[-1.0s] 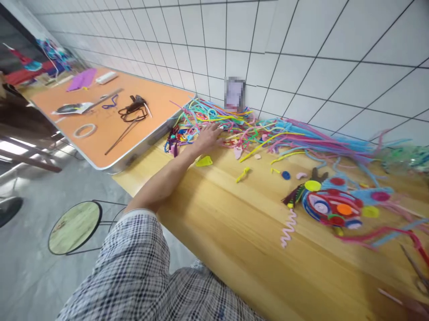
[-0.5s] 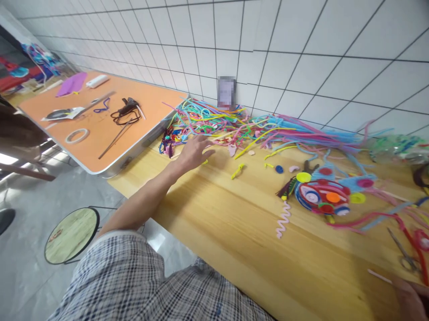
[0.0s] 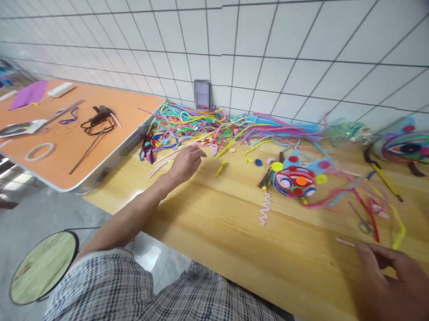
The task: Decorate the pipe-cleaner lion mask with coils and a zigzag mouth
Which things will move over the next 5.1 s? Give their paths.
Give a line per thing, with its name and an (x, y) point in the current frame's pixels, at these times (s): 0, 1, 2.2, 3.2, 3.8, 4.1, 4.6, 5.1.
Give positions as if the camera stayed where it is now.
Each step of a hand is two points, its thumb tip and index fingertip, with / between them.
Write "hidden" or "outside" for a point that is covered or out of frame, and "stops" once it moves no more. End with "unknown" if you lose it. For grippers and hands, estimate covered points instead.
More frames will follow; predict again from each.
purple pipe cleaner coil: hidden hidden hidden (261, 206) (281, 256) (291, 253) (297, 251) (287, 243)
left hand: (199, 157)/(206, 158) (234, 140)/(238, 138) (240, 120)/(240, 123) (263, 206)/(252, 206) (274, 260)/(271, 269) (294, 263)/(280, 259) (308, 256)/(283, 249) (292, 252)/(279, 249)
right hand: (360, 247)/(361, 249) (368, 253)/(365, 252) (364, 250)/(358, 249) (316, 260)/(316, 258) (286, 265)/(284, 269) (293, 256)/(292, 259) (320, 251)/(311, 244) (287, 245)/(288, 245)

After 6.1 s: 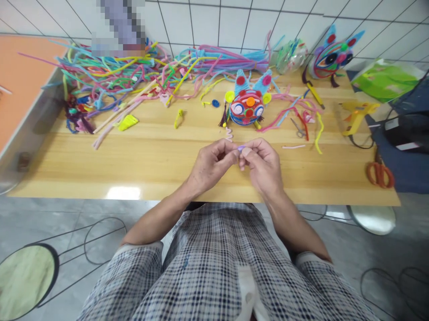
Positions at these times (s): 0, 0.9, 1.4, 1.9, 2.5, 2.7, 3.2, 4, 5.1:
left hand: (243, 152)/(237, 158) (234, 151)/(233, 157) (235, 151)/(235, 155) (233, 154)/(233, 159) (238, 152)/(235, 158) (233, 154)/(233, 159) (238, 150)/(237, 154) stops

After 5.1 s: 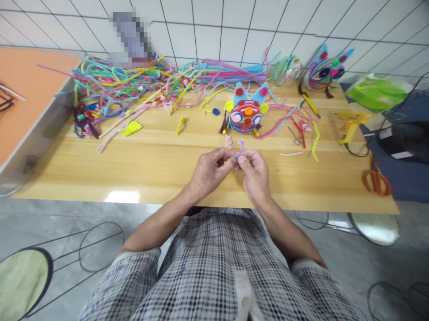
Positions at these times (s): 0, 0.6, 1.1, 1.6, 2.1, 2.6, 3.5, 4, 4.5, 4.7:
purple pipe cleaner coil: (239, 152) (240, 155) (241, 155) (243, 158) (243, 163) (240, 164) (244, 162) (244, 166) (244, 163) (243, 163)
left hand: (237, 157)/(238, 162) (235, 158)/(238, 159) (239, 158)/(239, 161) (240, 165)/(236, 171) (244, 158)/(238, 166) (239, 164)/(237, 169) (250, 160)/(238, 165) (250, 165)/(238, 164) (245, 159)/(241, 163) (244, 160)/(244, 162)
right hand: (239, 154)/(239, 158) (240, 155)/(242, 159) (242, 153)/(243, 158) (245, 151)/(247, 158) (243, 158)/(247, 163) (240, 161)/(243, 164) (250, 153)/(246, 150) (244, 159)/(244, 162) stops

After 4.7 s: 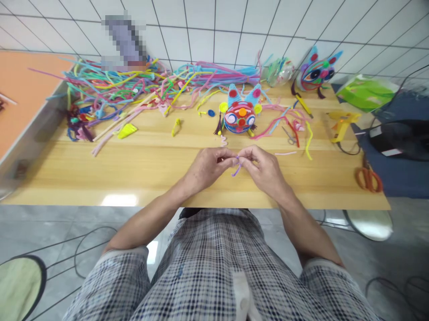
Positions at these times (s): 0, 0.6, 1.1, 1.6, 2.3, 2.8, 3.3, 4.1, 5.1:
purple pipe cleaner coil: (238, 163) (241, 160) (243, 158) (243, 160) (234, 160) (235, 161) (234, 154) stops
orange-handled scissors: (368, 177) (368, 177) (368, 177) (368, 177) (368, 177) (371, 174) (329, 175) (251, 175) (288, 165)
left hand: (238, 160)/(239, 163) (242, 159)/(237, 164) (241, 158)/(237, 162) (243, 158)/(234, 162) (235, 159)/(232, 162) (232, 160)/(230, 163) (235, 152)/(230, 160) (236, 155)/(237, 160) (239, 155)/(236, 160)
right hand: (240, 159)/(240, 160) (242, 161)/(241, 159) (253, 158)/(253, 153) (250, 157)/(250, 154) (365, 161)/(365, 159) (380, 172)/(381, 172) unknown

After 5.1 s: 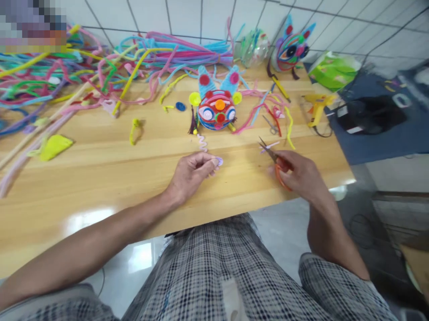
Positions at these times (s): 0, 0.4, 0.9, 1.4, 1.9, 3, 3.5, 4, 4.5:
orange-handled scissors: (277, 162) (322, 152) (325, 156) stops
yellow glue gun: (319, 106) (319, 106) (319, 106) (319, 106) (319, 106) (319, 106) (320, 104) (350, 90) hidden
short purple pipe cleaner offcut: (263, 150) (315, 138) (309, 139) stops
left hand: (223, 160)/(220, 165) (226, 162)/(221, 165) (228, 163)/(223, 165) (224, 160)/(222, 163) (226, 156)/(219, 163) (221, 159)/(213, 159) (220, 155)/(213, 157) (220, 156)/(215, 157) (218, 156)/(213, 160)
right hand: (270, 168)/(269, 158) (323, 158)/(320, 152) (264, 160)/(264, 159) (223, 158)/(223, 158) (222, 159)/(217, 159) (224, 158)/(222, 154) (313, 112)/(324, 114) (349, 85)/(341, 90) unknown

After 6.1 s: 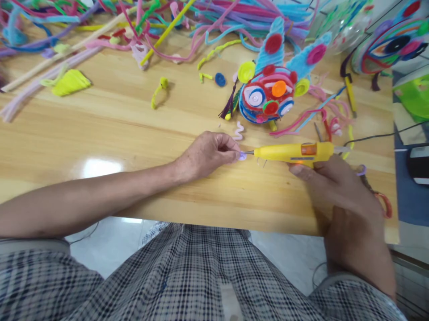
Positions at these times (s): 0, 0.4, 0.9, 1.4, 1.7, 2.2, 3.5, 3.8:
purple pipe cleaner coil: (242, 156) (242, 155) (244, 154) (247, 147) (249, 143) (247, 134) (248, 143) (252, 140)
yellow glue gun: (298, 152) (303, 152) outside outside stops
left hand: (249, 158)/(238, 157) (249, 157)/(238, 156) (249, 156)/(237, 154) (257, 149)/(240, 149) (253, 145)/(241, 146) (250, 138)/(241, 144) (251, 148)/(241, 150) (255, 143)/(243, 148)
right hand: (286, 166)/(293, 175) (292, 166)/(289, 172) outside/(426, 124) unknown

